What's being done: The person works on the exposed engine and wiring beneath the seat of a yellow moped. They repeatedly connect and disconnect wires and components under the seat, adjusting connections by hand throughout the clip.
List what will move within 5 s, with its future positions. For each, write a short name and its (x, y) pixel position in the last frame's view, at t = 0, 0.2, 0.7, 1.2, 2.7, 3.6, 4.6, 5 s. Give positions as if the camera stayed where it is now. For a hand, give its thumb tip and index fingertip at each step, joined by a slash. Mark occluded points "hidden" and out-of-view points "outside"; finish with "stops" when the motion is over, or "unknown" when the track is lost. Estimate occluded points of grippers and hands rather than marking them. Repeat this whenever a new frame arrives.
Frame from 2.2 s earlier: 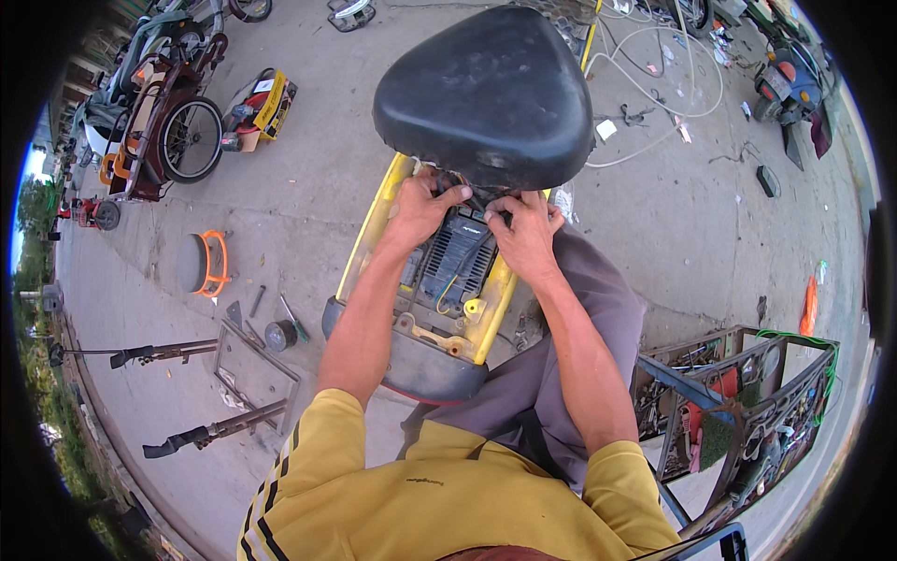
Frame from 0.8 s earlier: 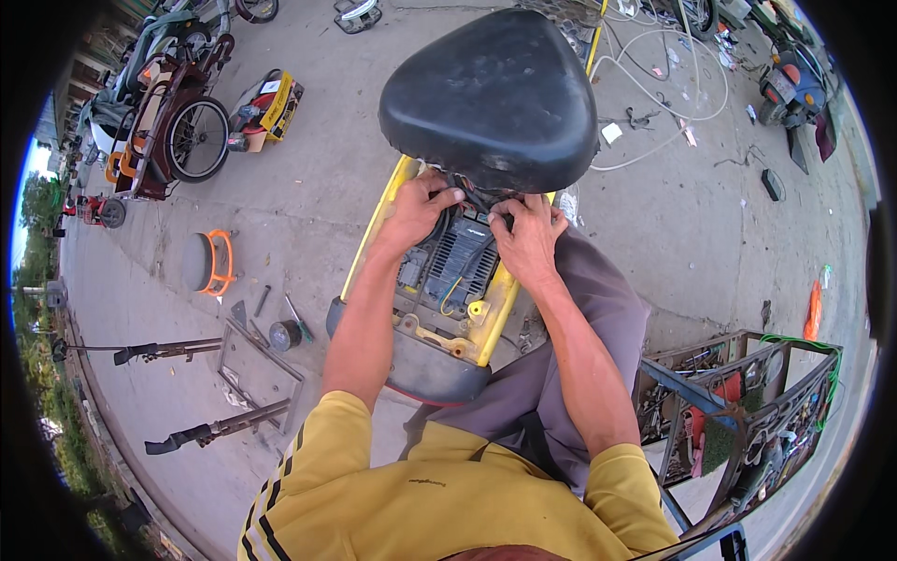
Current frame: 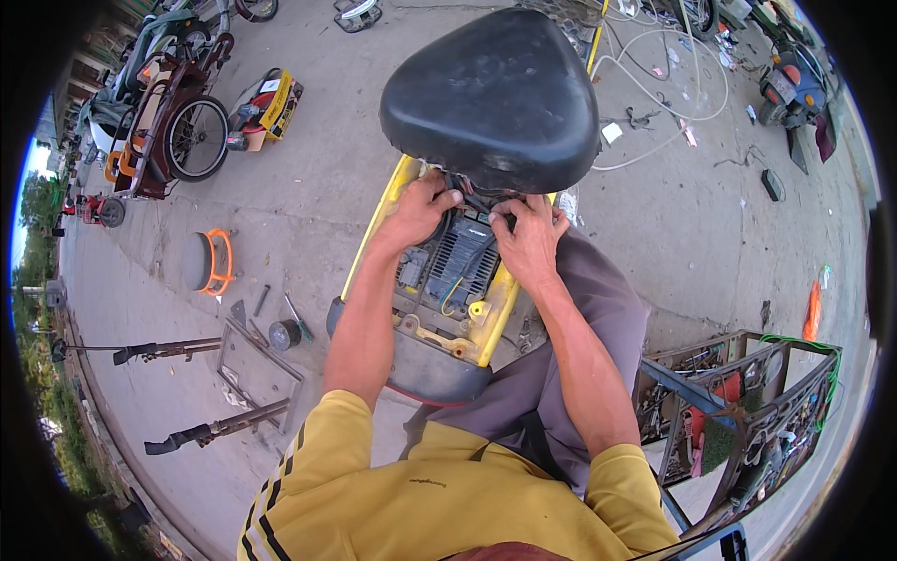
right hand: (496, 220)/(500, 217) (496, 219)/(499, 217) (496, 220)/(499, 216) (496, 220)/(500, 216) (478, 216)/(477, 206) (477, 219)/(479, 211) (481, 210)/(484, 205) (483, 209)/(484, 206)

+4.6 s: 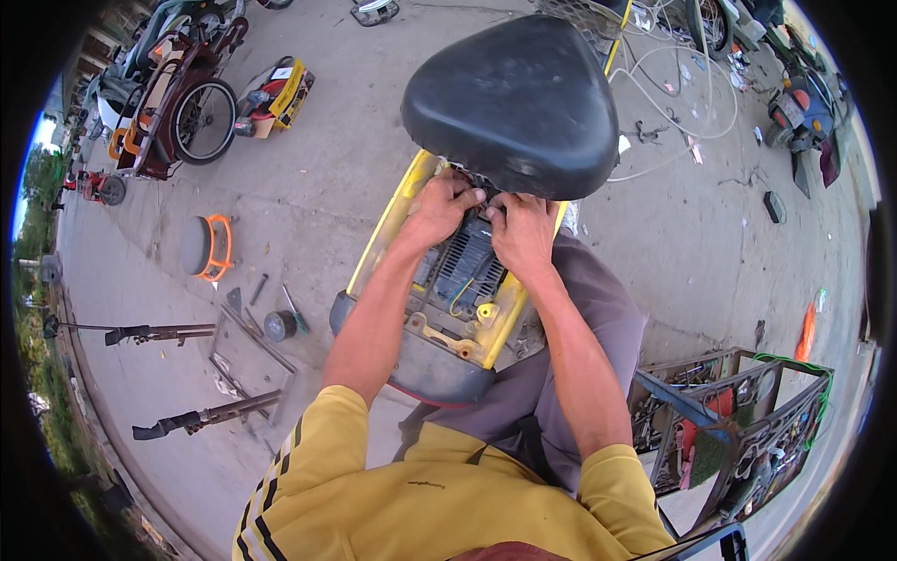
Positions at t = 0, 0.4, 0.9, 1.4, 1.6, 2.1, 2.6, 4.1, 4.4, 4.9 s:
left hand: (480, 196)/(473, 197) (478, 204)/(477, 199) (469, 204)/(472, 198) (465, 206)/(467, 199) (468, 206)/(468, 202) (469, 207)/(468, 206) (466, 209)/(467, 204) (466, 202)/(469, 203) (471, 211)/(466, 208) (466, 213)/(464, 205)

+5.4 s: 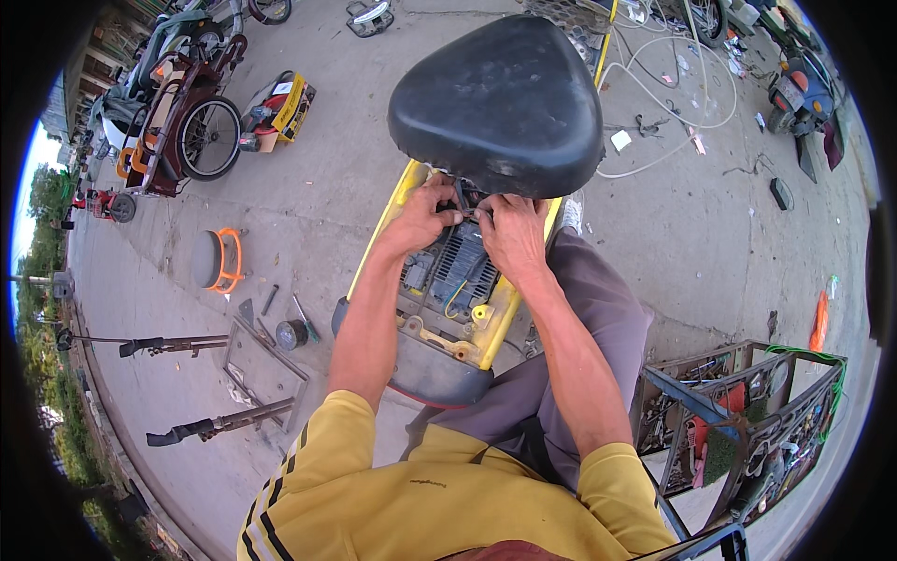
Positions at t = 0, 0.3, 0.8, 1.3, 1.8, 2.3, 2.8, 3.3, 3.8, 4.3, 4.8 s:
left hand: (461, 220)/(461, 210) (464, 218)/(460, 213) (462, 218)/(461, 212) (462, 215)/(463, 209) (462, 216)/(463, 208) (463, 214)/(464, 207) (462, 214)/(468, 204) (459, 211)/(467, 200) (459, 214)/(463, 187) (458, 196)/(459, 201) (457, 189)/(456, 185)

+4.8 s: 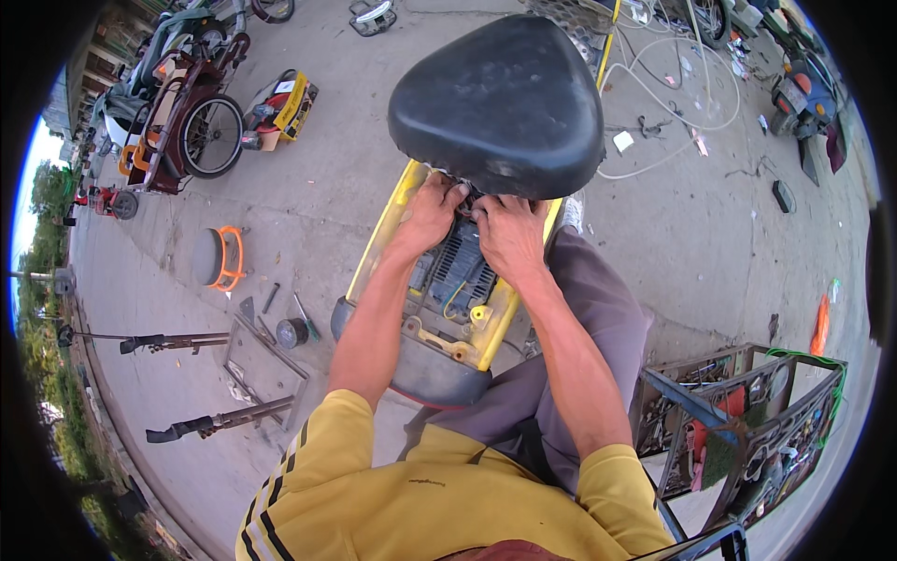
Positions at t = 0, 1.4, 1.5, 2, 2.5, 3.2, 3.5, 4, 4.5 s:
left hand: (458, 189)/(457, 185) (464, 219)/(463, 218) (464, 220)/(464, 219) (463, 225)/(466, 203) (463, 228)/(464, 190) (464, 225)/(458, 213) (464, 213)/(451, 195) (461, 215)/(468, 208) (461, 220)/(465, 214)

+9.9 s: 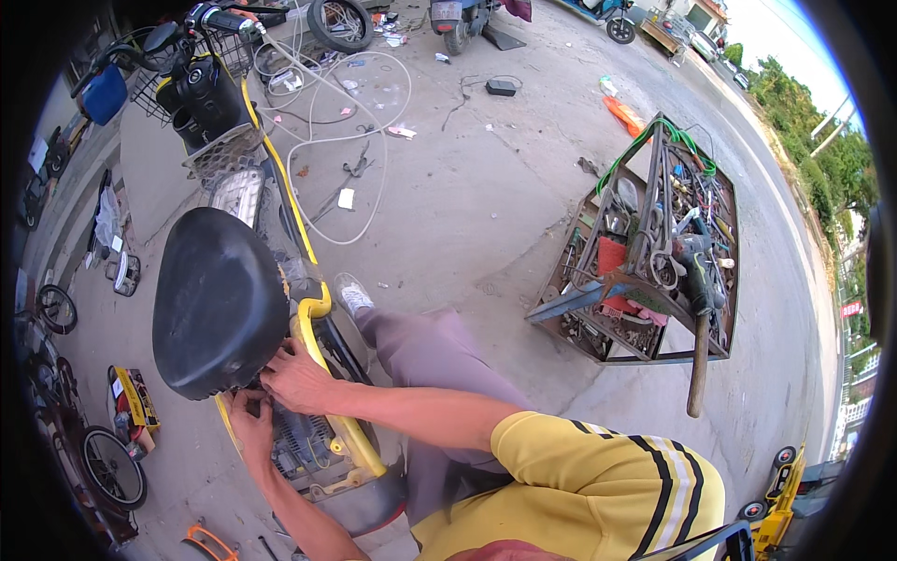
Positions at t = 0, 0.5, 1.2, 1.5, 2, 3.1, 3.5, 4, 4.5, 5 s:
left hand: (263, 400)/(259, 399) (266, 401)/(263, 397) (277, 394)/(277, 387) (276, 392)/(276, 386) (273, 397)/(271, 387) (270, 393)/(270, 387) (267, 389)/(267, 383) stops
right hand: (273, 391)/(272, 381) (274, 394)/(269, 381) (284, 378)/(280, 376) stops

